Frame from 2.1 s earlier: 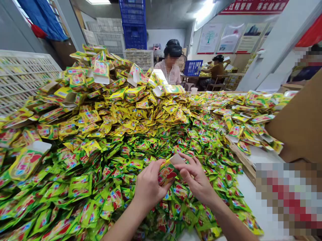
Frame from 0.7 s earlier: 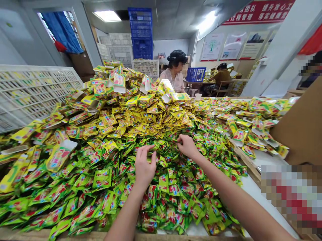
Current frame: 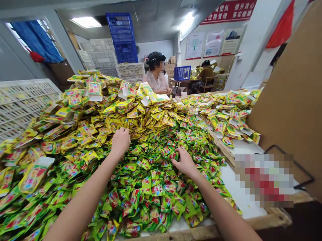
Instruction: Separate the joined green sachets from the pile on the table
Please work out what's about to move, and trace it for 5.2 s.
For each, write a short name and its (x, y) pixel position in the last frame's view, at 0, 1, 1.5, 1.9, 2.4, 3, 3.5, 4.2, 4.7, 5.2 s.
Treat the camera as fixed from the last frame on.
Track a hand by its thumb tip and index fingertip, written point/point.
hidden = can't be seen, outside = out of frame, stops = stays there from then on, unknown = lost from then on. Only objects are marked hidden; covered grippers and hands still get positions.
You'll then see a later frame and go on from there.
small yellow-green carton: (157, 99) (158, 98) (156, 102) (159, 169) (161, 175) (159, 173) (160, 177) (161, 174) (161, 172) hidden
yellow and green sachet bunch: hidden (177, 152) (176, 155) (181, 156) (167, 162) hidden hidden hidden hidden hidden
left hand: (130, 135)/(132, 134) (161, 104)/(161, 96) (154, 109)/(153, 107) (165, 177)/(157, 162) (163, 179)/(156, 166) (159, 176)/(151, 166) (162, 181)/(156, 168) (160, 177)/(154, 170) (154, 173)/(151, 168) (153, 174)/(151, 165)
right hand: (174, 159)/(173, 152) (180, 148)/(182, 148) (176, 149)/(178, 148) (183, 154)/(185, 150) (165, 168)/(166, 161) (164, 167)/(161, 168) (160, 175)/(157, 170) (158, 173)/(157, 171) (160, 169)/(162, 169) unknown

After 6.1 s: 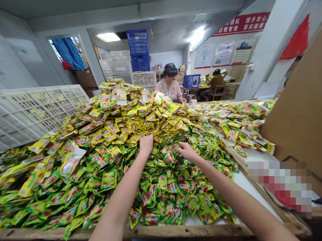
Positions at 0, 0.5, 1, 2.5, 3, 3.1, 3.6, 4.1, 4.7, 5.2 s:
small yellow-green carton: (72, 161) (72, 161) (72, 161) (168, 173) (167, 172) (166, 171) (169, 173) (167, 173) (169, 165) (167, 167)
yellow and green sachet bunch: hidden (172, 161) (162, 174) (175, 160) (174, 164) (174, 166) (173, 165) hidden hidden hidden
left hand: (155, 139)/(153, 136) (161, 163)/(166, 162) (150, 171)/(153, 166) (171, 177)/(169, 164) (169, 175)/(164, 162) (170, 174)/(164, 163) (169, 177)/(166, 167) (167, 178)/(164, 167) (166, 170)/(164, 164) (163, 167)/(162, 164)
right hand: (172, 148)/(174, 151) (177, 157)/(178, 158) (162, 171)/(161, 174) (174, 164)/(173, 162) (174, 166)/(175, 163) (174, 166)/(174, 163) (172, 168)/(172, 166) (168, 171)/(164, 170) (172, 166)/(172, 164) (172, 167)/(178, 157)

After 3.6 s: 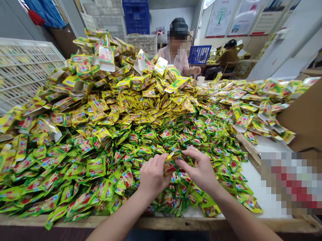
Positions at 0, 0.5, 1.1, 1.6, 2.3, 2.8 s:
small yellow-green carton: (170, 164) (168, 163) (171, 155) (169, 158) hidden hidden
left hand: (170, 167)/(167, 156) (167, 167)/(164, 155) (168, 162)/(165, 153) (164, 159)/(162, 154) (162, 159)/(163, 150) (139, 128)/(138, 124)
right hand: (176, 159)/(174, 157) (170, 162)/(164, 160) (176, 157)/(176, 154) (176, 159)/(184, 145) (218, 100)/(214, 100) (170, 133)/(176, 131)

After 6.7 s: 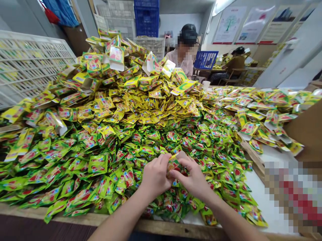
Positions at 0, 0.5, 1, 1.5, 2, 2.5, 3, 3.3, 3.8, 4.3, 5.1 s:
small yellow-green carton: (174, 165) (172, 159) (216, 124) hidden hidden hidden hidden hidden hidden hidden hidden
small yellow-green carton: (150, 64) (150, 64) (150, 64) (150, 64) (150, 64) (150, 64) (150, 64) (150, 64) (150, 64) (152, 69) (178, 154)
yellow and green sachet bunch: hidden hidden hidden hidden hidden hidden (164, 131) (191, 147) (200, 145) (204, 142) (201, 155)
left hand: (171, 171)/(171, 157) (167, 157)/(164, 152) (168, 159)/(162, 144) (149, 149)/(143, 143) (149, 120)/(152, 116) (155, 124)/(151, 120) (159, 128)/(163, 129) (184, 143)/(187, 145) (189, 135)/(188, 134) (153, 89)/(150, 82) (179, 158)/(174, 146)
right hand: (169, 170)/(172, 172) (177, 162)/(173, 160) (221, 122)/(225, 118) (153, 142)/(146, 138) (175, 139)/(172, 131) (187, 141)/(186, 141) (189, 147)/(189, 146) (195, 146)/(191, 144) (203, 147)/(199, 148) (207, 143)/(204, 146) (198, 159)/(197, 152)

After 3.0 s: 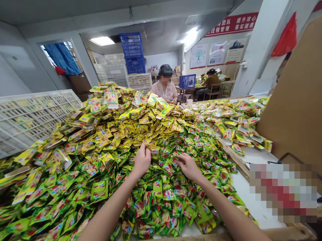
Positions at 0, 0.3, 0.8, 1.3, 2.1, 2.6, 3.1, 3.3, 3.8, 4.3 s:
small yellow-green carton: (138, 99) (138, 99) (138, 99) (140, 102) (167, 168) (167, 175) (169, 176) (170, 174) (170, 173) (169, 171)
yellow and green sachet bunch: (153, 149) (176, 160) (183, 156) (185, 154) (182, 164) (175, 165) hidden hidden hidden hidden
left hand: (148, 148)/(152, 148) (168, 157)/(172, 158) (173, 150)/(173, 149) (141, 117)/(139, 112) (168, 170)/(163, 161) (171, 180)/(165, 168) (172, 181)/(166, 168) (173, 180)/(166, 167) (172, 181)/(165, 164) (165, 172)/(161, 167)
right hand: (176, 160)/(176, 159) (177, 158)/(176, 157) (183, 158)/(183, 159) (186, 154)/(187, 157) (180, 168)/(179, 163) (175, 168)/(178, 167) (175, 170)/(173, 170) (177, 169)/(175, 168) (168, 177)/(169, 177) (172, 171)/(180, 157)

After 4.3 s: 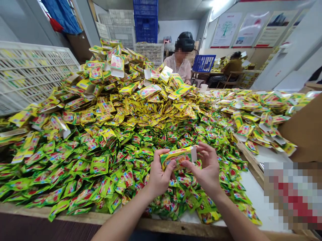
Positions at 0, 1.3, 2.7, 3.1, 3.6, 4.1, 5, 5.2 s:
small yellow-green carton: (149, 91) (149, 91) (154, 89) (173, 158) (170, 164) (172, 164) (278, 97) (305, 80)
yellow and green sachet bunch: hidden hidden (188, 151) (194, 153) (180, 156) hidden hidden hidden
left hand: (174, 160)/(169, 153) (145, 123)/(146, 126) (154, 101)/(146, 87) (168, 164)/(171, 150) (168, 170)/(169, 155) (170, 172)/(172, 155) (155, 152)/(155, 147) (153, 151)/(152, 147)
right hand: (183, 161)/(192, 146) (187, 147)/(185, 145) (190, 147)/(187, 151) (195, 155)/(196, 151) (183, 155)/(185, 151) (169, 170)/(168, 171) unknown

